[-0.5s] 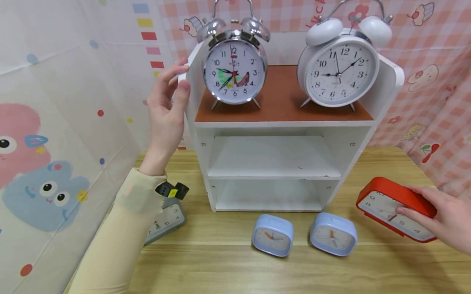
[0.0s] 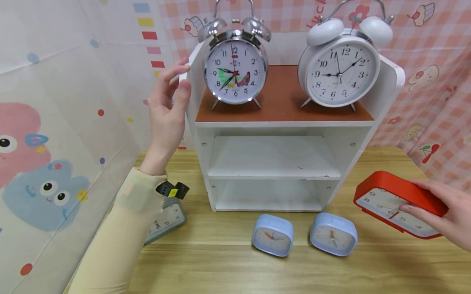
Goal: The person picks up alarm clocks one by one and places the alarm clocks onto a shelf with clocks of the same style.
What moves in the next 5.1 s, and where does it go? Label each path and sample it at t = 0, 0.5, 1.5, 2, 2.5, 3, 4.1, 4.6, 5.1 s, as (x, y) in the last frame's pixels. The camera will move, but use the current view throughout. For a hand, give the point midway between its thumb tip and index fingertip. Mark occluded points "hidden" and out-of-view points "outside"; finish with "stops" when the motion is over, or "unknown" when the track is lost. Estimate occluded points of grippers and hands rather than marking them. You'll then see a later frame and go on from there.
red rectangular alarm clock: (395, 210) (391, 209) (344, 199) (325, 194) (305, 187) (286, 176) (260, 157) (252, 154) (250, 154)

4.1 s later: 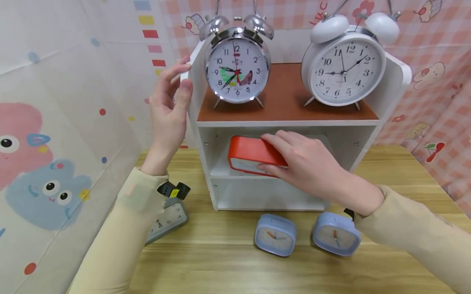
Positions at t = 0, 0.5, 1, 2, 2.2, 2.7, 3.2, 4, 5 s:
red rectangular alarm clock: (262, 157) (254, 154) (252, 153) (251, 151) (249, 151) (246, 150) (247, 150) (241, 150) (241, 149)
right hand: (259, 153) (253, 149) (248, 148) (246, 146) (244, 145) (240, 143) (239, 142) (234, 142) (233, 142)

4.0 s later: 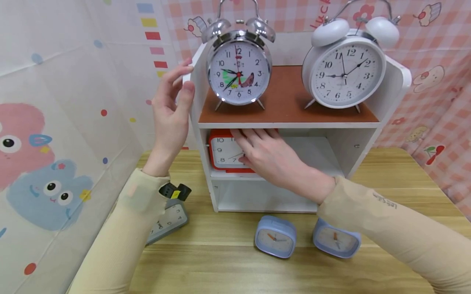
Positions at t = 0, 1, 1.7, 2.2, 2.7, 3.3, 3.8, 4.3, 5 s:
left hand: (195, 80) (195, 80) (194, 80) (195, 80) (194, 77) (175, 85) (173, 116) (168, 144) (159, 173)
right hand: (235, 144) (234, 144) (237, 164) (244, 172) (254, 169) (287, 145) (327, 125) (375, 100) (384, 93)

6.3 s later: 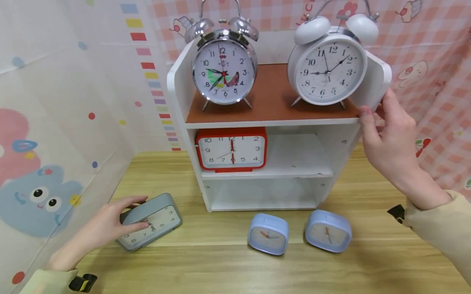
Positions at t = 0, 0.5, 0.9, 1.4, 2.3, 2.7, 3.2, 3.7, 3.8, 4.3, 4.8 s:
gray rectangular alarm clock: (147, 222) (148, 222) (149, 222) (154, 220) (181, 217) (195, 216) (226, 212) (256, 206) (262, 204) (281, 198) (298, 187)
left hand: (153, 208) (153, 209) (152, 208) (158, 208) (181, 208) (193, 206) (223, 203) (251, 196) (256, 195) (274, 189) (291, 177)

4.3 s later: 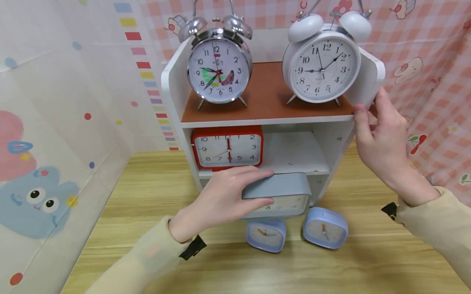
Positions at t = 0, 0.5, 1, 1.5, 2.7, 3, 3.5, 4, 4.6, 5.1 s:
gray rectangular alarm clock: (275, 196) (293, 185) (299, 172) (303, 163) (304, 153) (304, 152) (303, 150) (303, 148) stops
left hand: (270, 187) (287, 175) (295, 161) (298, 147) (303, 140) stops

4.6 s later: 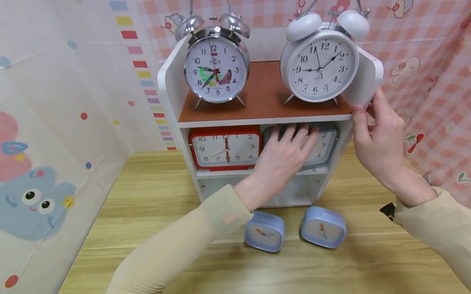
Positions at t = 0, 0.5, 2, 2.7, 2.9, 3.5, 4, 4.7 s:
left hand: (301, 139) (301, 137) (300, 136) (307, 182) (299, 193) (274, 215) (265, 221) (265, 223)

